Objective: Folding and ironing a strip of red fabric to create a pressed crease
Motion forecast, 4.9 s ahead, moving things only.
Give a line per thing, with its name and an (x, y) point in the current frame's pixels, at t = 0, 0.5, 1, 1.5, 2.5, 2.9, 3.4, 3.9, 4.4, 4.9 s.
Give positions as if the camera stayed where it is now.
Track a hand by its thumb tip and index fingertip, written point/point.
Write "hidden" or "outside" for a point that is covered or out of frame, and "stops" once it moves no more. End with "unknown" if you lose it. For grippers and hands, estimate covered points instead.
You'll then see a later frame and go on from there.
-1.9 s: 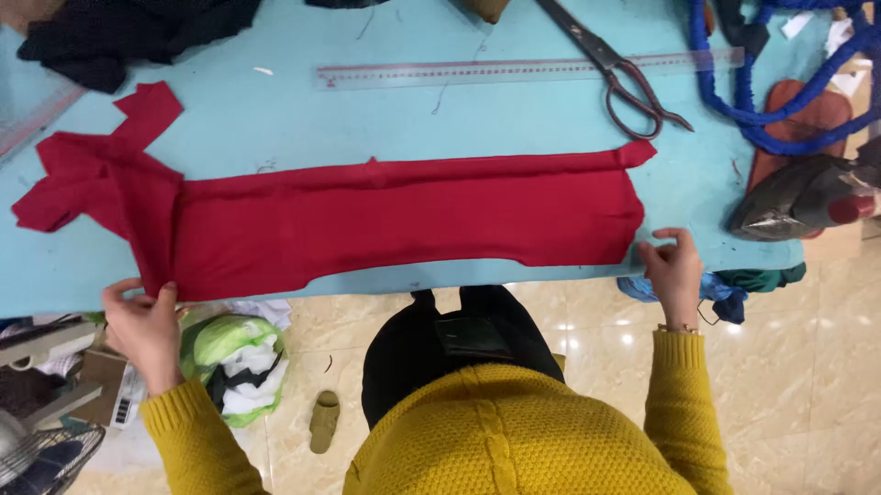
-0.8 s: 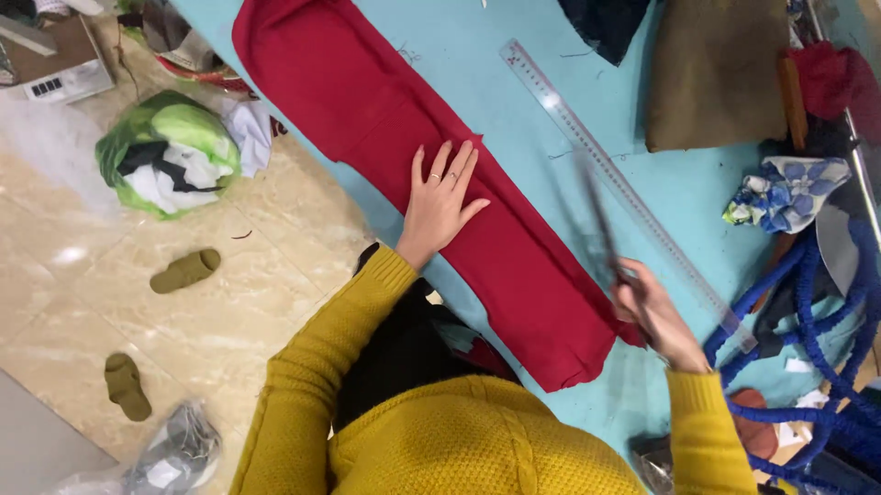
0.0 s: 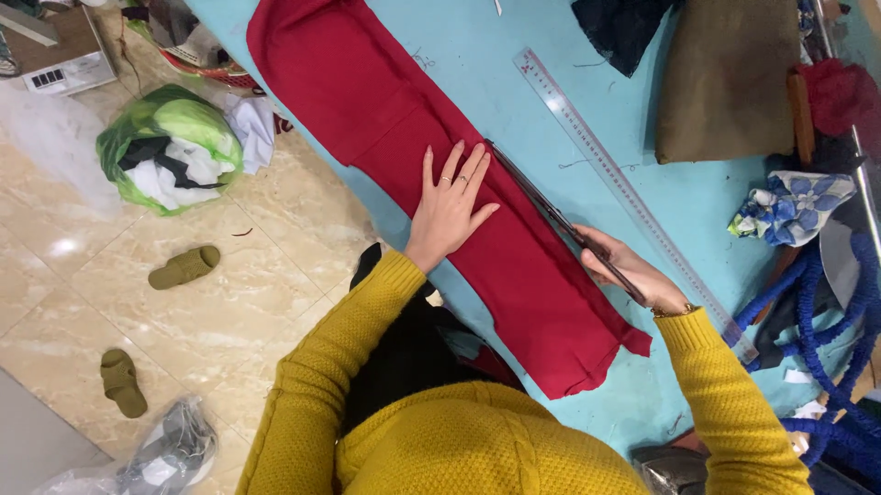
red fabric strip: (435, 179) (436, 177) (415, 162) (397, 149) (408, 157) (405, 157) (401, 151) stops
large tailor's scissors: (571, 231) (567, 231) (619, 150) (619, 141) stops
left hand: (500, 204)/(488, 155) (499, 205)/(489, 156) (428, 97)/(432, 80) (429, 84)/(422, 75) (469, 280)/(484, 256) (555, 372)/(587, 357) (570, 388)/(593, 375) (595, 362)/(620, 326) stops
right hand: (577, 252)/(565, 231) (569, 250)/(563, 235) (610, 184)/(639, 147) (607, 283)/(627, 271) (579, 391)/(592, 395) (638, 361)/(658, 366) (638, 348)/(643, 363) (623, 350)/(643, 341) (612, 353)/(627, 341) (615, 359)/(632, 348)

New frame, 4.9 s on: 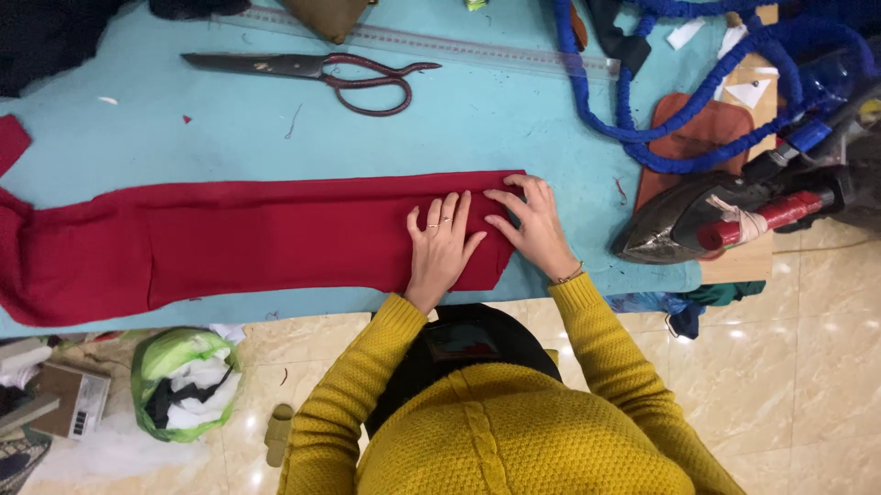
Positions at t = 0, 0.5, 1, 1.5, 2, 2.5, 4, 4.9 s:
steam iron with red handle: (709, 220) (709, 220) (703, 223) (716, 219) (655, 233) (576, 207) (503, 199) (460, 198)
left hand: (486, 233)/(468, 194) (499, 231)/(489, 190) (504, 240)/(490, 193) (502, 236)/(486, 193) (496, 237)/(480, 193) (493, 234)/(478, 195) (370, 226)/(343, 185) (357, 254)/(323, 223)
right hand: (488, 216)/(488, 195) (771, 225)/(845, 226) (790, 197)/(848, 225) (727, 220)/(742, 193) (654, 221)/(661, 178) (562, 214)/(575, 183) (481, 206)/(491, 174) (430, 211)/(438, 177)

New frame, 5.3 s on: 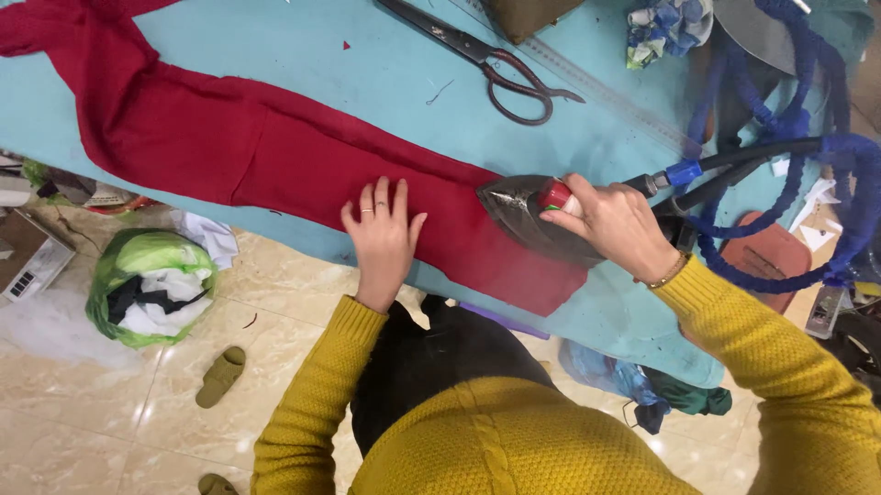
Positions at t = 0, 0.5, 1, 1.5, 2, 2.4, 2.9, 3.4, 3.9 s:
steam iron with red handle: (562, 217) (588, 231) (574, 220) (561, 218) (555, 216) (533, 210) (508, 203) (533, 208) (516, 204)
left hand: (426, 212)/(403, 182) (484, 225)/(481, 184) (479, 224)/(478, 183) (468, 218)/(455, 176) (410, 184)/(411, 149) (355, 162)/(326, 115) (321, 153)/(293, 109) (429, 205)/(429, 163) (420, 204)/(418, 163)
right hand: (548, 216)/(568, 189) (576, 228)/(596, 203) (564, 218)/(584, 194) (551, 218)/(570, 192) (542, 214)/(564, 192) (522, 206)/(544, 186) (495, 198)/(516, 174) (523, 208)/(545, 182) (505, 204)/(526, 177)

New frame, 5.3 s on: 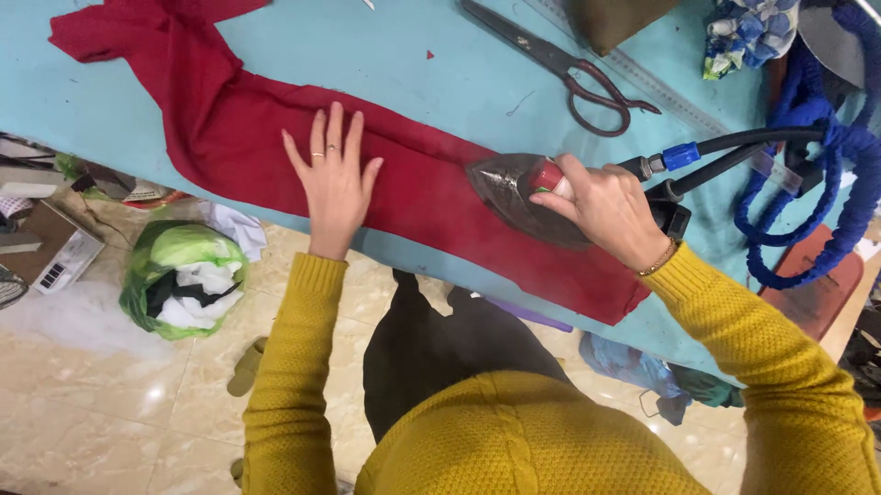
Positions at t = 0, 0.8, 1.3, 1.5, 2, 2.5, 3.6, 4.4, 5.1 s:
steam iron with red handle: (551, 198) (521, 186) (558, 199) (608, 221) (709, 300) (711, 287) (494, 187) (499, 177) (492, 171)
left hand: (383, 159)/(360, 113) (429, 184)/(421, 142) (475, 218)/(474, 176) (489, 221)/(485, 170) (543, 238)/(544, 188) (520, 242)/(512, 195) (409, 185)/(406, 135) (412, 166)/(420, 122) (413, 166)/(420, 121)
right hand: (537, 199)/(561, 170) (501, 185)/(527, 159) (543, 198)/(570, 181) (598, 223)/(627, 206) (706, 302)/(740, 285) (704, 294)/(722, 265) (485, 194)/(502, 155) (490, 187)/(510, 152) (481, 175)/(502, 143)

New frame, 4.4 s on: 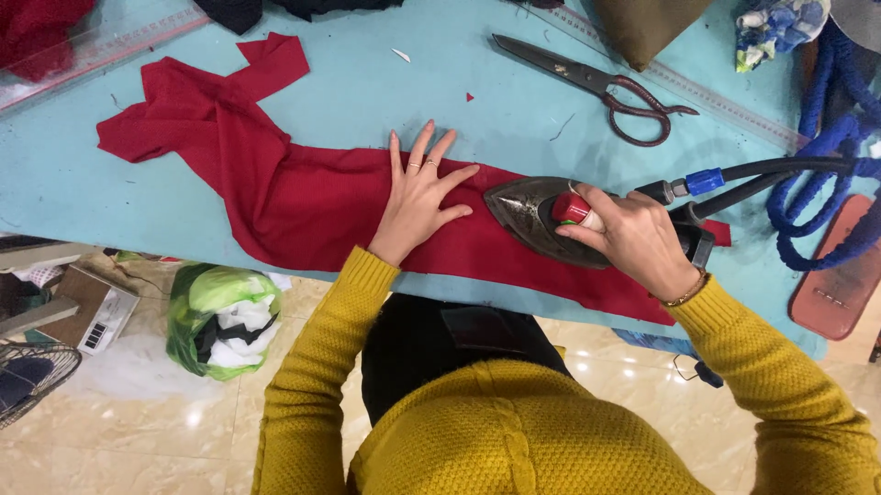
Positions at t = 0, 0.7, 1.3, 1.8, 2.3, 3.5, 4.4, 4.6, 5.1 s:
steam iron with red handle: (570, 220) (563, 216) (555, 213) (533, 203) (521, 201) (537, 203) (830, 331) (870, 340) outside
left hand: (472, 212)/(476, 169) (472, 211)/(475, 168) (360, 200)/(337, 148) (366, 198)/(348, 156) (394, 212)/(386, 177) (434, 220)/(432, 193) (537, 243)/(520, 194) (558, 242)/(541, 194) (556, 291)/(555, 249)
right hand: (562, 231)/(578, 195) (553, 221)/(570, 187) (546, 217)/(567, 190) (523, 208)/(544, 179) (511, 208)/(530, 178) (522, 213)/(547, 186) (866, 312)/(863, 307) outside outside

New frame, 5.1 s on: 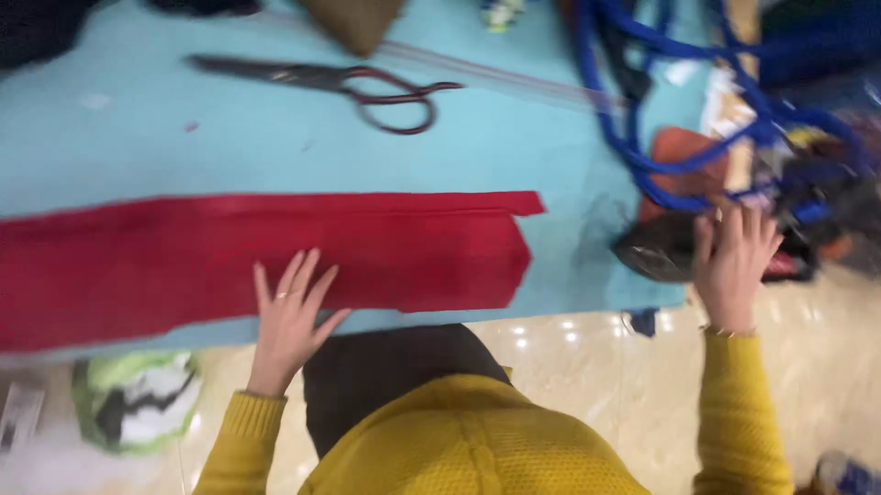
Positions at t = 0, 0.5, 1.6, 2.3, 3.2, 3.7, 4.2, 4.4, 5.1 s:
red fabric strip: (213, 261) (223, 255) (273, 242) (174, 93) (271, 266) (272, 279) (272, 273) (265, 274) (259, 273)
steam iron with red handle: (702, 247) (671, 258) stops
left hand: (349, 309)/(333, 266) (236, 314)/(232, 308) outside outside outside (132, 282)/(106, 271) (343, 309)/(340, 270) (344, 286)/(322, 242) (347, 275)/(321, 239)
right hand: (702, 217)/(713, 199) (407, 237)/(428, 201) (508, 259)/(512, 264) (594, 132)/(597, 145) (504, 272)/(517, 267) (450, 246)/(451, 232) (369, 207)/(343, 202) (397, 220)/(376, 196) (362, 219)/(323, 217)

